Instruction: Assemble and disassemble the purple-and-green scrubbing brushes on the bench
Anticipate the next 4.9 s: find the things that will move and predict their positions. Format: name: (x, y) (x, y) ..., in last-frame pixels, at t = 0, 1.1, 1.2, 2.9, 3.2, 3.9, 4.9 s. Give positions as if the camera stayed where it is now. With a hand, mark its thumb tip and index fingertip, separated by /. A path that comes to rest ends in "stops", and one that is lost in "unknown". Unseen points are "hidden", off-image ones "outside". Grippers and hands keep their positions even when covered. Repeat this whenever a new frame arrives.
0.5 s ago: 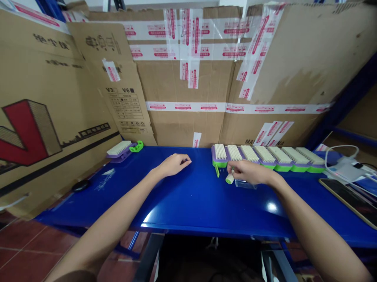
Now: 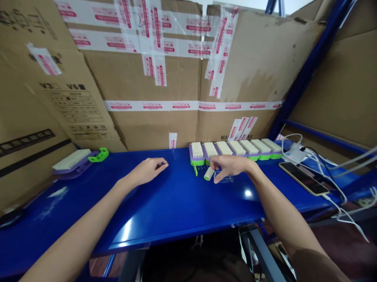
clear plastic cap: (224, 177) (186, 171) (185, 172) hidden hidden hidden (74, 170)
left hand: (167, 164)/(167, 167) (185, 174)/(183, 163) (185, 175)/(184, 161) unknown
right hand: (216, 182)/(215, 170) (185, 171)/(186, 161) (185, 171)/(186, 161) (188, 171)/(188, 172) (189, 170)/(189, 172) (198, 159)/(198, 162) (191, 173)/(195, 170)

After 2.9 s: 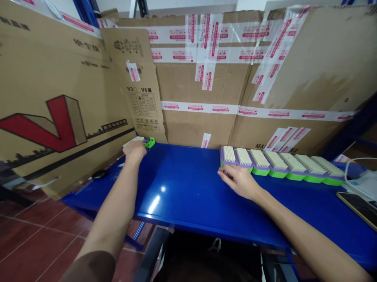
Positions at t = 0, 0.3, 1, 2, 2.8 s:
flat green plastic strip: (226, 171) (226, 171) (226, 171) (222, 169) (219, 167)
right hand: (220, 172)/(219, 173) (221, 171)/(220, 173) (230, 163)/(229, 166) (220, 175)/(224, 173) (226, 168)/(227, 174)

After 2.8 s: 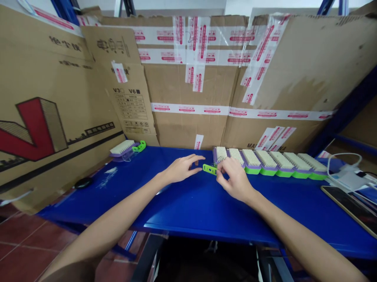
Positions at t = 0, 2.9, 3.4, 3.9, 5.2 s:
flat green plastic strip: (210, 169) (139, 141) (139, 140) hidden (141, 141)
left hand: (200, 169)/(204, 160) (134, 151)/(127, 148) (132, 151)/(126, 148) unknown
right hand: (218, 170)/(219, 175) (217, 167)/(216, 161) stops

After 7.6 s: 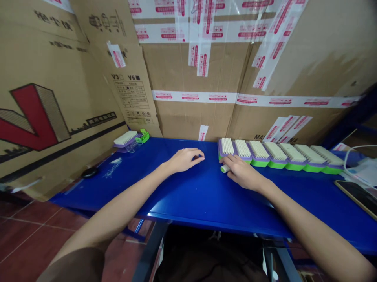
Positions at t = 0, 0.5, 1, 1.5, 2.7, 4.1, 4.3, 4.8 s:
small white roller with green ends: (225, 168) (216, 168) (210, 167) (186, 150) (171, 144) (150, 137) stops
left hand: (203, 159)/(204, 158) (213, 176)/(209, 167) (211, 175)/(215, 163) (186, 153)/(191, 150) (172, 148)/(174, 145) (160, 144)/(161, 141) (162, 144)/(162, 141) (174, 147)/(174, 144)
right hand: (230, 171)/(220, 166) (223, 171)/(211, 163) (221, 170)/(214, 164) (220, 171)/(215, 164) (221, 172)/(216, 165) (221, 172)/(216, 167) (221, 171)/(216, 166) (228, 160)/(225, 147)

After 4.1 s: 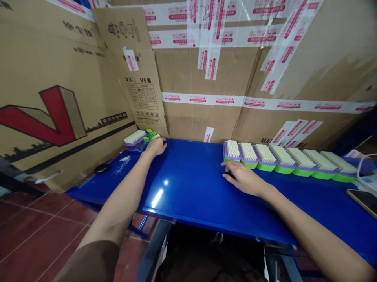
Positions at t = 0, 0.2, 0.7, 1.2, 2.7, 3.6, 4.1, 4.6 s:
purple-and-green scrubbing brush: (232, 151) (232, 151) (232, 151) (230, 153) (221, 163) (222, 173) (220, 172) (215, 166)
left hand: (165, 144)/(166, 141) (167, 144)/(167, 141) (179, 148)/(179, 144) (186, 150)/(186, 145) (174, 144)/(169, 141) (183, 146)/(179, 144) (217, 184)/(220, 163) (212, 176)/(216, 152)
right hand: (225, 174)/(220, 168) (225, 173)/(221, 168) (232, 162)/(230, 149) (229, 165)/(227, 153) (228, 166)/(220, 155) (221, 173)/(219, 161) (218, 172)/(220, 158) (218, 178)/(221, 159)

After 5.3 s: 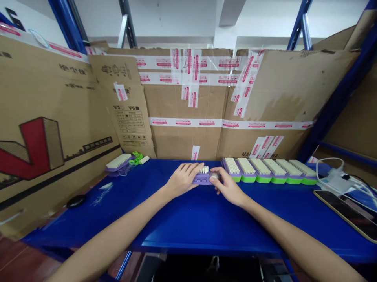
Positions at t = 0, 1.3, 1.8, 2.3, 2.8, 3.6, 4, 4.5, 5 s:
purple-and-green scrubbing brush: (201, 176) (200, 180) (191, 171) (184, 159) (180, 162) (191, 170) (191, 171) (195, 171) (198, 176)
left hand: (200, 181)/(204, 164) (200, 185)/(204, 172) (193, 178)/(192, 161) (188, 161)/(179, 150) (179, 152)/(182, 157) (194, 166)/(185, 160) (195, 170)/(185, 162) (198, 177)/(191, 163) (201, 185)/(201, 168)
right hand: (209, 178)/(210, 172) (204, 188)/(204, 177) (208, 188)/(205, 173) (210, 183)/(210, 170) (211, 178)/(212, 164) (210, 184)/(212, 172) (211, 186)/(211, 174) (215, 182)/(214, 173) (219, 177)/(216, 175)

